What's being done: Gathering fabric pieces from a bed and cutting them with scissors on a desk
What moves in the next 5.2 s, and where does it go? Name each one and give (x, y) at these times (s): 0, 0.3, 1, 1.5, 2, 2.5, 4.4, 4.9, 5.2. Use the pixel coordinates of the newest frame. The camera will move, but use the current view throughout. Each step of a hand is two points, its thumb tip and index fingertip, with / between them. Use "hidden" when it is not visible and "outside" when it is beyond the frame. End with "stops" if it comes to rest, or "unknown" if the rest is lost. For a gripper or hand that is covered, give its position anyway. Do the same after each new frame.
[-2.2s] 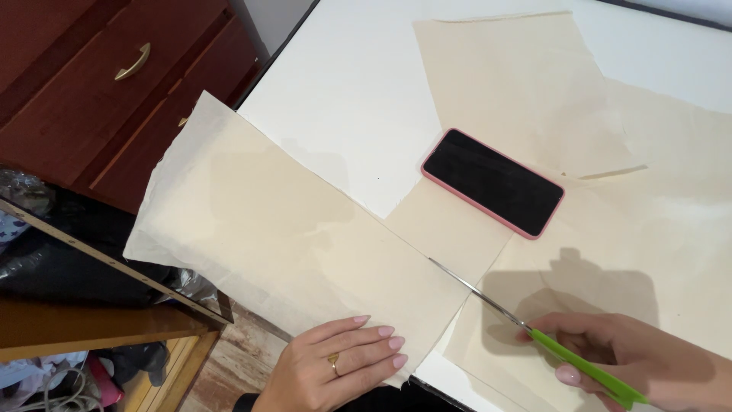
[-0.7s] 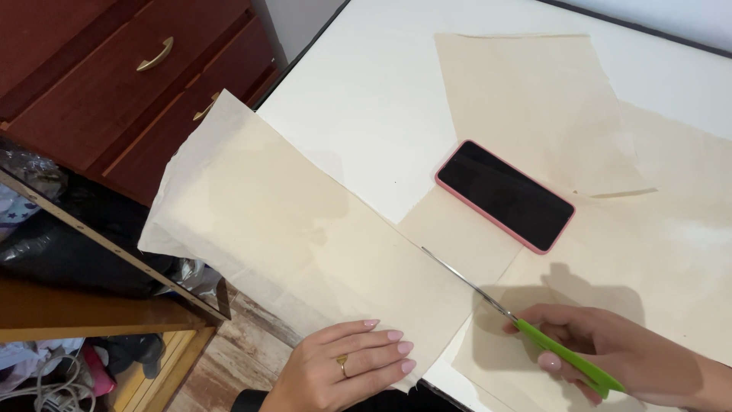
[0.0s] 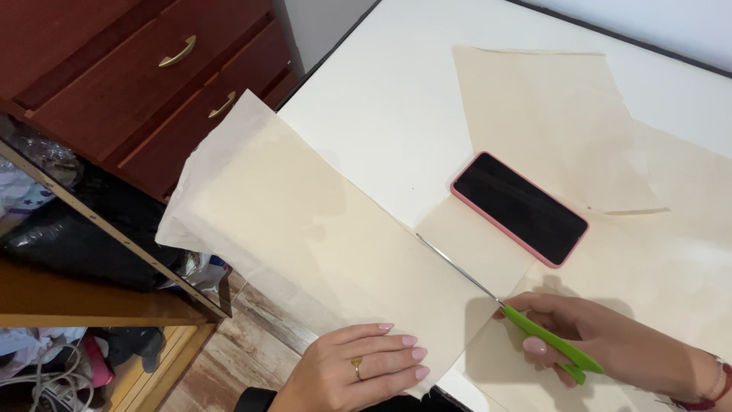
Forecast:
green-handled scissors: (507, 309) (505, 307) (502, 305) (479, 284) (482, 285) (461, 269) (428, 262) (427, 264) (420, 255)
long cream fabric strip: (320, 246) (317, 245) (312, 250) (312, 260) (316, 258) (321, 263) (317, 268) (317, 269) (323, 269)
left hand: (408, 377)/(425, 373) (407, 380)/(422, 374) (405, 389)/(421, 376) (399, 392)/(424, 384) (402, 381)/(425, 382) (392, 387)/(422, 370) (380, 388)/(400, 375) (379, 392)/(396, 378) (379, 389)/(400, 368)
right hand: (524, 342)/(494, 318) (517, 337)/(494, 318) (515, 335)/(489, 312) (484, 310)/(480, 317) (492, 311)/(467, 304) (465, 297)/(453, 304) (429, 287)/(415, 291) (429, 294)/(418, 298) (422, 280)/(416, 284)

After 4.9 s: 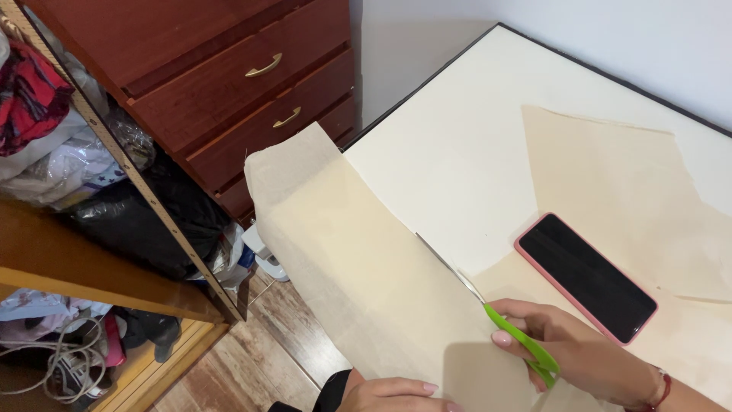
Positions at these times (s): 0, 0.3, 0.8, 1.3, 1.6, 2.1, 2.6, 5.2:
green-handled scissors: (487, 308) (482, 297) (479, 296) (476, 300) (475, 302) (469, 293) (525, 261) hidden
long cream fabric strip: (377, 292) (378, 293) (375, 295) (374, 294) (373, 295) (371, 291) (370, 286) outside
left hand: outside outside/(444, 409) (409, 410)/(432, 403) stops
right hand: (488, 339)/(471, 340) (483, 323)/(472, 325) (480, 320)/(463, 326) (477, 327)/(462, 329) (475, 333)/(459, 331) (466, 321)/(456, 322) (539, 296)/(527, 259) unknown

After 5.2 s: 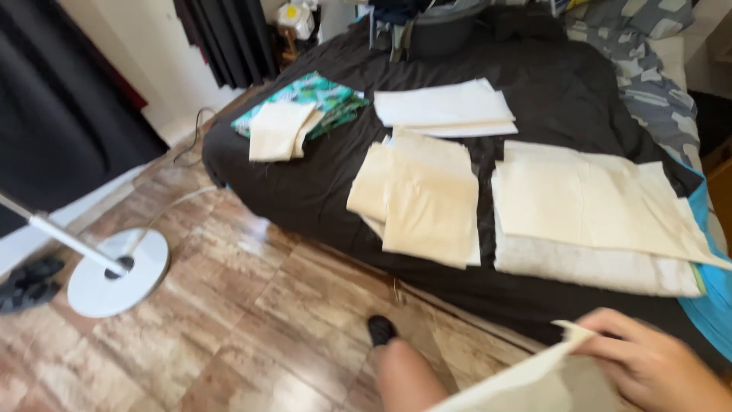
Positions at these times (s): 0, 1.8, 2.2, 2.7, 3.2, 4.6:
left hand: (390, 395)/(389, 390) outside unknown

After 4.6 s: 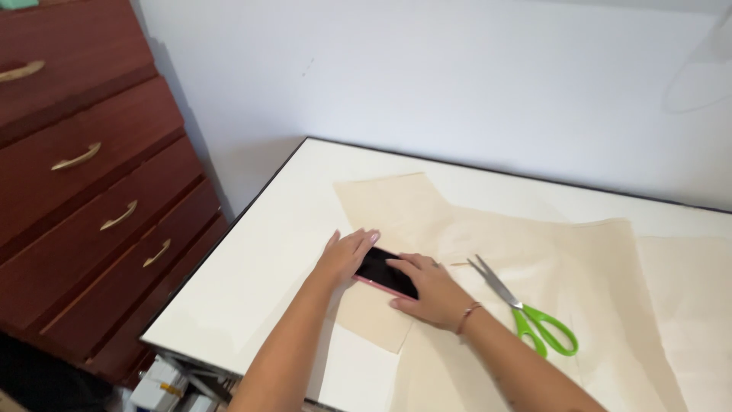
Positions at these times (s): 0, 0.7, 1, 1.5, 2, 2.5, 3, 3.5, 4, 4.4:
phone in pink case: (387, 272) (605, 282) (625, 316) (647, 334) stops
small cream fabric offcuts: (389, 229) (367, 242) (377, 239) (502, 300) (559, 350) (593, 330) (545, 323) (484, 334) (562, 362) (516, 373)
left hand: (380, 231)/(378, 232) (350, 259)/(356, 245) (359, 226)/(363, 219) (446, 217)/(456, 220) (459, 294)/(492, 292) (573, 308)/(630, 251) (558, 281)/(598, 227) (540, 297)/(523, 272) (483, 285)/(468, 274) (441, 298)/(448, 280)
right hand: (394, 300)/(392, 258) (594, 310)/(621, 279) (620, 339)/(637, 304) (572, 289)/(562, 286) (665, 336)/(627, 349) (697, 304)/(704, 221) (631, 386)/(630, 263) (638, 320)/(679, 328) (625, 274)/(626, 249) (558, 328)/(569, 286)

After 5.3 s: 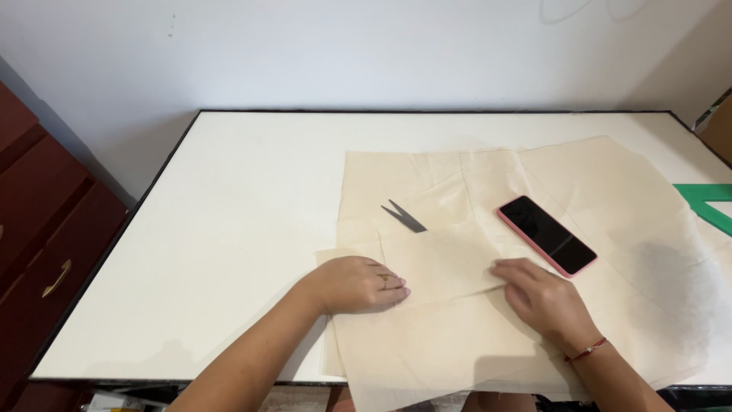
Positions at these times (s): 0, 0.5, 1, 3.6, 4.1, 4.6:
small cream fabric offcuts: (446, 315) (466, 309) (445, 317) hidden hidden hidden
left hand: (388, 296)/(406, 289) (423, 334)/(434, 299) (369, 242)/(379, 233) unknown
right hand: (509, 283)/(492, 270) (527, 269)/(516, 254) (440, 269)/(418, 257) unknown

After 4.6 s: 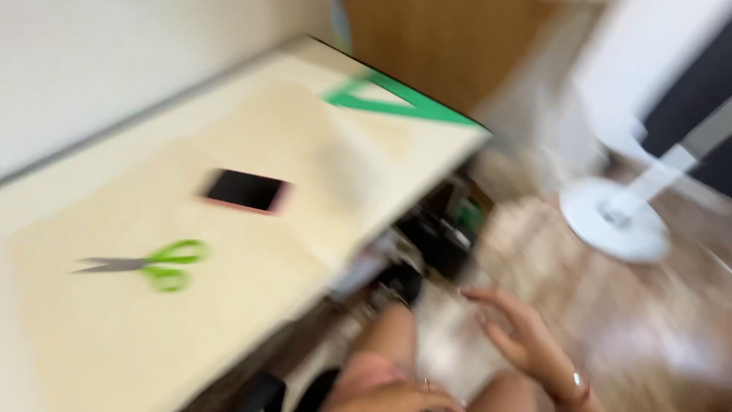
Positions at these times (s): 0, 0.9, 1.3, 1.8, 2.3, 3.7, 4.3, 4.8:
green-handled scissors: (146, 264) (186, 266) (199, 214) (215, 200) (227, 171) hidden outside outside
phone in pink case: (245, 190) (245, 190) (202, 241) (201, 227) (208, 195) (129, 257) stops
large cream fabric sheet: (200, 240) (227, 252) (183, 289) (162, 307) (152, 304) (99, 322) (99, 320) (104, 318)
left hand: (455, 409)/(419, 396) (98, 383)/(64, 361) outside outside outside outside outside outside
right hand: (481, 318)/(465, 292) (182, 287)/(169, 269) (187, 249)/(177, 217) (194, 242)/(200, 198) (205, 199)/(213, 168) unknown

